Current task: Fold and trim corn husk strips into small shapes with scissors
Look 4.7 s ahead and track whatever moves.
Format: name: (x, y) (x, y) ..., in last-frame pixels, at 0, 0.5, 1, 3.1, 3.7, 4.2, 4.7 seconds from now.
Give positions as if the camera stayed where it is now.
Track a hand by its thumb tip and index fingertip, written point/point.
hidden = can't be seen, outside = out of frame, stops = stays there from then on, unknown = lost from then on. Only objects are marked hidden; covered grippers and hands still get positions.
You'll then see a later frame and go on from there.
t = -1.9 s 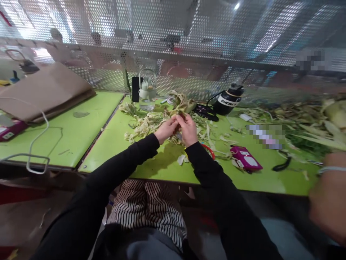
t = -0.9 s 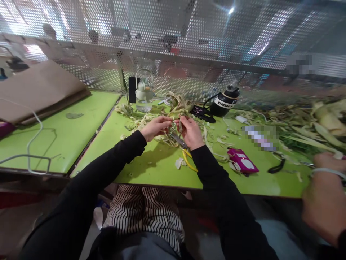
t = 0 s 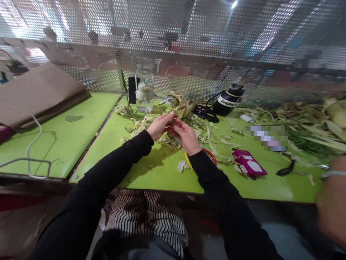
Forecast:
small corn husk piece: (173, 122) (172, 124) (198, 119) hidden hidden hidden hidden
left hand: (174, 113)/(178, 117) (173, 113)/(174, 118) (177, 139)/(178, 136) (132, 215)/(148, 206) (155, 133)/(157, 133) (128, 124)/(130, 124) (152, 118)/(153, 113)
right hand: (171, 125)/(172, 123) (169, 126)/(171, 127) (196, 115)/(199, 120) (189, 222)/(172, 204) (171, 144)/(165, 138) (173, 147)/(171, 138) (172, 114)/(175, 109)

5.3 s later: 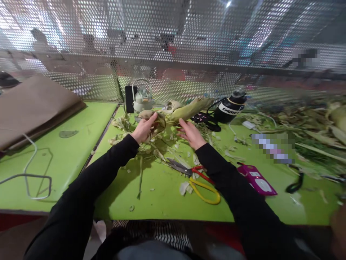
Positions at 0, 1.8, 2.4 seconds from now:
bundle of corn husks: (176, 113) (176, 93) (174, 95)
left hand: (159, 112)/(160, 117) (167, 115)/(161, 112) (162, 110)/(154, 113)

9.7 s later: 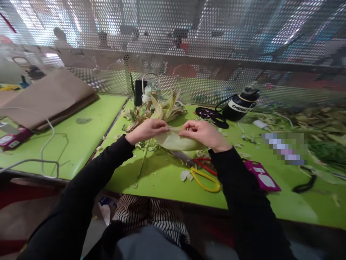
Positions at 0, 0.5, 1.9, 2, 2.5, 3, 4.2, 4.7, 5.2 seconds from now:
pale green corn husk leaf: (177, 139) (169, 104) (173, 116) (171, 119) (168, 132) (168, 130) (167, 129) (166, 131) (154, 122)
left hand: (170, 128)/(166, 133) (155, 114)/(157, 116) (170, 139)/(170, 138) (170, 144)/(168, 142) (166, 135)/(165, 136) (163, 136)/(164, 136) (160, 134)/(159, 132) (166, 133)/(166, 135) (156, 121)/(156, 122)
right hand: (177, 133)/(184, 133) (210, 106)/(214, 110) (171, 128)/(170, 131) (171, 128)/(172, 129) (167, 134)/(168, 133) (166, 136)/(169, 137) (165, 137)/(171, 141) (165, 132)/(167, 133) (287, 106)/(238, 124)

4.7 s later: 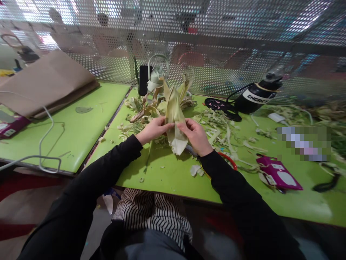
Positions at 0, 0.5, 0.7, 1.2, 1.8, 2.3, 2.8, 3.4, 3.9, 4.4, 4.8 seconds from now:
pale green corn husk leaf: (175, 123) (161, 112) (177, 126) (182, 127) (170, 115) (166, 117) (175, 120) (181, 126) stops
left hand: (176, 124)/(175, 127) (165, 111)/(164, 112) (177, 122)/(177, 127) (183, 127)/(183, 135) (168, 113)/(170, 120) (165, 105)/(169, 108) (176, 130)/(176, 131) (177, 128)/(171, 133) (176, 131)/(173, 132) stops
right hand: (175, 123)/(176, 125) outside/(270, 113) (179, 118)/(177, 125) (171, 129)/(180, 131) (173, 132)/(175, 138) (165, 140)/(168, 142) (178, 127)/(177, 127) (177, 129)/(180, 135) (179, 129)/(179, 132) stops

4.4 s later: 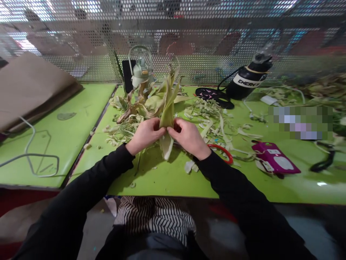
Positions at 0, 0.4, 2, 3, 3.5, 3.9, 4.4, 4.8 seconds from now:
pale green corn husk leaf: (167, 123) (168, 123) (164, 125) (171, 126) (170, 129) (160, 115) (160, 115) (157, 111)
left hand: (163, 129)/(163, 130) (164, 128)/(162, 130) (168, 126)/(166, 127) (167, 125)/(167, 130) (168, 126)/(166, 134) (158, 114)/(158, 122) (159, 114)/(160, 121) (156, 109)/(159, 112)
right hand: (168, 127)/(170, 129) (168, 128)/(172, 130) (165, 146)/(164, 146) (165, 128)/(175, 123) (164, 129)/(173, 125) (161, 136)/(170, 129) (161, 135)/(166, 129) (160, 133)/(163, 135)

